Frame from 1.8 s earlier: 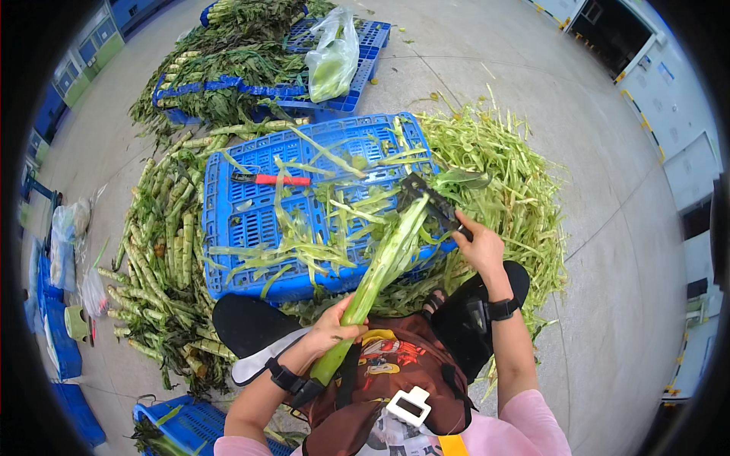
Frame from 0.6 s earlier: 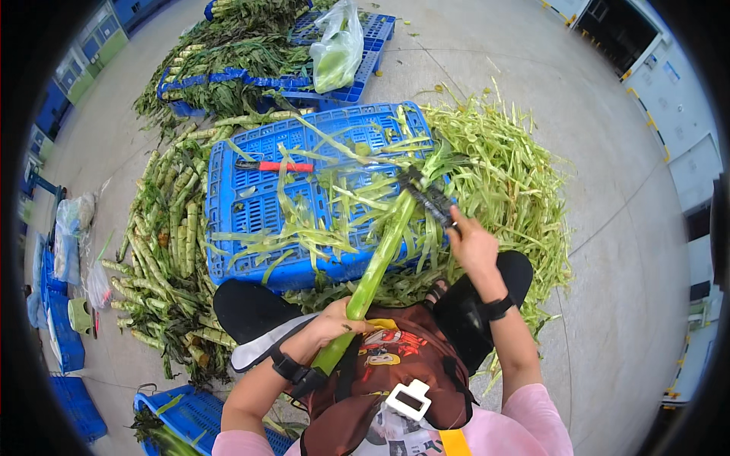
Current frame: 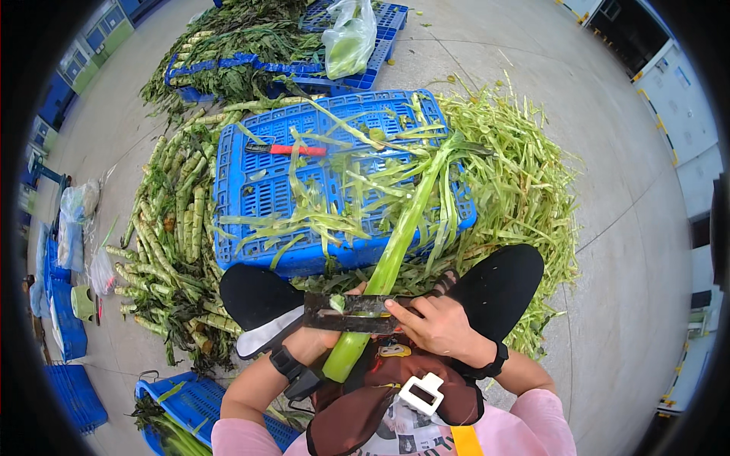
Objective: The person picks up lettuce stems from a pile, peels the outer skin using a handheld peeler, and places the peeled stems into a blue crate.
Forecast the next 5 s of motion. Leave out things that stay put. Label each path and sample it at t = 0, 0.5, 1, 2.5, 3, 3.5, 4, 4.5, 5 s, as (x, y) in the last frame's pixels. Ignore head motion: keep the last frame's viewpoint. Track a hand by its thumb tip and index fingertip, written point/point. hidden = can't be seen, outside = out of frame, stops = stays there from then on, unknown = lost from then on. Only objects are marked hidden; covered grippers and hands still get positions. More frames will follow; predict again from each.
black peeling knife: (365, 313) (392, 259) (418, 207) (429, 204) (459, 186) (398, 251) (407, 241) (452, 187) (383, 270)
left hand: (361, 287)/(382, 296) (363, 299)/(379, 294) (355, 299)/(372, 313) (355, 292)/(372, 297) (366, 299)/(376, 292) (361, 288)/(380, 296) (362, 297)/(384, 295) (355, 306)/(370, 295) (358, 306)/(370, 303)
right hand: (409, 321)/(395, 300) (434, 273)/(426, 252) (450, 233)/(448, 210) (449, 246)/(452, 224) (471, 218)/(474, 198) (433, 280)/(431, 257) (437, 272)/(434, 248) (471, 212)/(474, 191) (421, 289)/(413, 268)

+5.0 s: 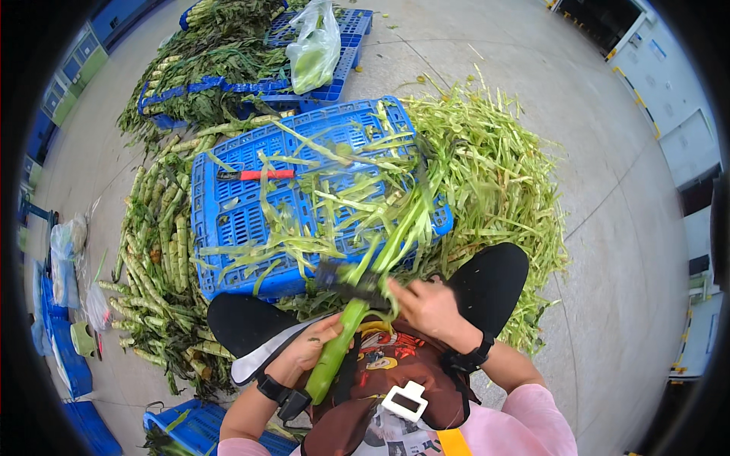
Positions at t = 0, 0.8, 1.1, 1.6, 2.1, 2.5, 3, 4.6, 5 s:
peeled green lettuce stem: (367, 287) (370, 285) (378, 268) (380, 268) (387, 266) (390, 273) (306, 309) hidden hidden
black peeling knife: (363, 286) (436, 208) (359, 281) (509, 187) (439, 167) (423, 170) (506, 139) (413, 209) (482, 139)
left hand: (341, 325)/(354, 319) (352, 339)/(351, 308) (346, 338)/(348, 311) (356, 332)/(355, 302) (350, 352)/(359, 323) (342, 346)/(343, 315) (294, 384)/(296, 357) (405, 269)/(416, 255) (384, 274)/(387, 249)
right hand: (403, 301)/(392, 281) (451, 238)/(456, 218) (408, 285)/(396, 268) (486, 199)/(481, 205) (472, 195)/(428, 189) (414, 236)/(411, 210) (476, 171)/(483, 174) (426, 271)/(419, 258) (498, 176)/(503, 156)

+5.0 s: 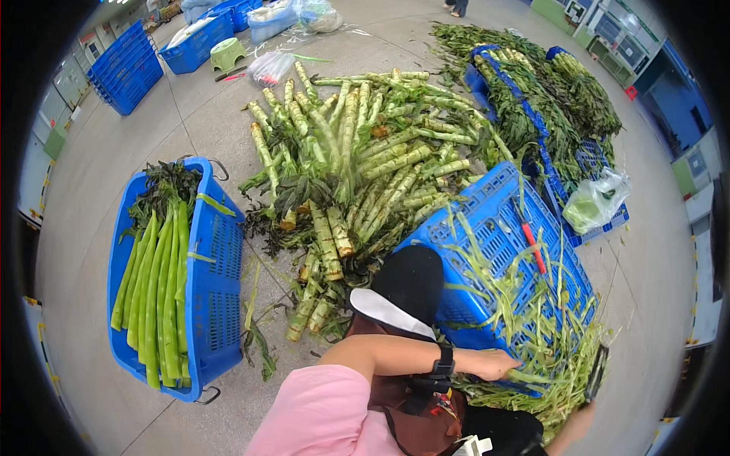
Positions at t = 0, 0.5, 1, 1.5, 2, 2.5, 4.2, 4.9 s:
black peeling knife: (594, 378) hidden hidden hidden (555, 355) stops
pair of unpeeled lettuce stems: (338, 139) (338, 139) (335, 137) (329, 146) (325, 189) (328, 249) (328, 279) (328, 279)
left hand: (504, 376)/(517, 367) (387, 165)/(368, 146) (339, 178)/(331, 162) (322, 197)/(319, 174) (304, 267)/(308, 239) (302, 325)/(308, 303) (420, 253)/(400, 222) (459, 236)/(451, 207)
right hand: (575, 403)/(589, 398) (531, 397)/(547, 400) (524, 398)/(534, 402) (526, 392)/(534, 400) (555, 387)/(555, 391) (538, 384)/(551, 383) (556, 385)/(569, 380) (544, 432)/(550, 424)

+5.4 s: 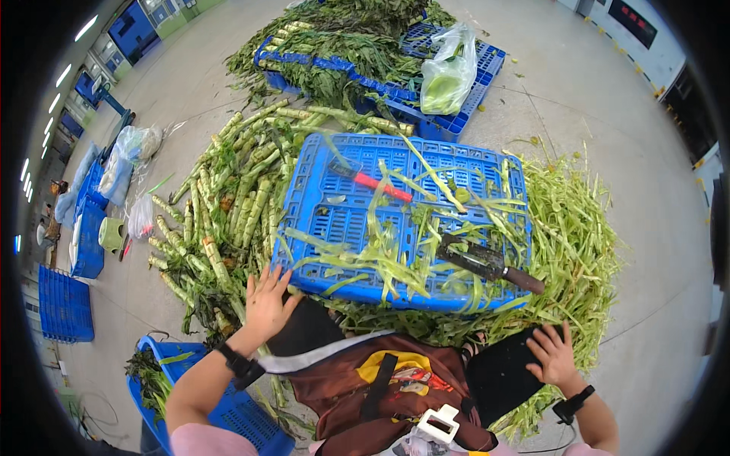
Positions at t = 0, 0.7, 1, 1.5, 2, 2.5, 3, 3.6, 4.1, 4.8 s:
left hand: (294, 294)/(282, 269) (317, 316)/(316, 311) (346, 338)/(344, 335) (335, 338)/(329, 340) (251, 421)/(260, 419) outside unknown
right hand: (528, 364)/(535, 341) (539, 355)/(528, 328) (542, 347)/(522, 338) (507, 370)/(485, 354) (524, 227)/(494, 214) (518, 119)/(496, 111) (456, 273)/(353, 289) unknown

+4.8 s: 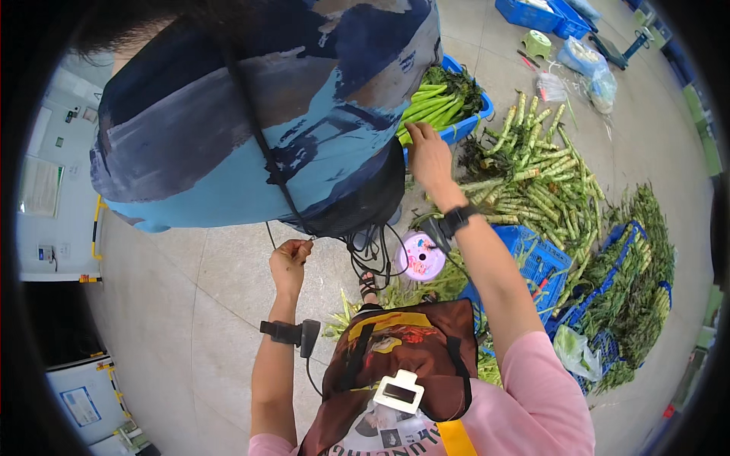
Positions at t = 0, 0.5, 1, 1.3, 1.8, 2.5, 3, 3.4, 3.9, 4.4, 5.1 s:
black cable: (310, 235) (296, 226) stops
small black electronic device: hidden hidden (364, 216) (369, 218) (358, 225) (351, 216) (338, 242) (334, 238) (335, 239) (346, 240) (384, 223)
left hand: (309, 244)/(307, 244) (338, 246)/(354, 218) (342, 228)/(337, 195) (358, 225)/(346, 197) (345, 242)/(340, 205) (354, 239)/(336, 198) (337, 258)/(334, 226) (330, 255)/(325, 221) (323, 259)/(320, 221) (326, 262)/(328, 223) (394, 245)/(382, 196)
right hand: (410, 149)/(410, 141) (402, 227)/(395, 214) (404, 227)/(397, 222) (407, 235)/(399, 227) (372, 234)/(379, 205) (359, 232)/(372, 199) (366, 220)/(368, 205) (367, 238)/(376, 214) (366, 242)/(383, 231) (374, 262)/(363, 214) (394, 237)/(396, 203)

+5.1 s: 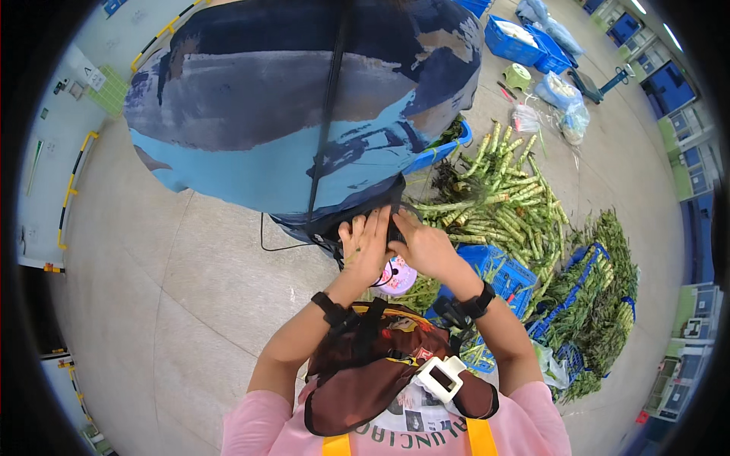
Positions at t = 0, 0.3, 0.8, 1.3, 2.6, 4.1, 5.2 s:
right hand: (394, 245)/(398, 214) (403, 244)/(406, 232) (393, 228)/(408, 235) (405, 234)/(416, 239) (403, 247)/(402, 250) (407, 236)/(418, 242) (399, 234)/(410, 236)

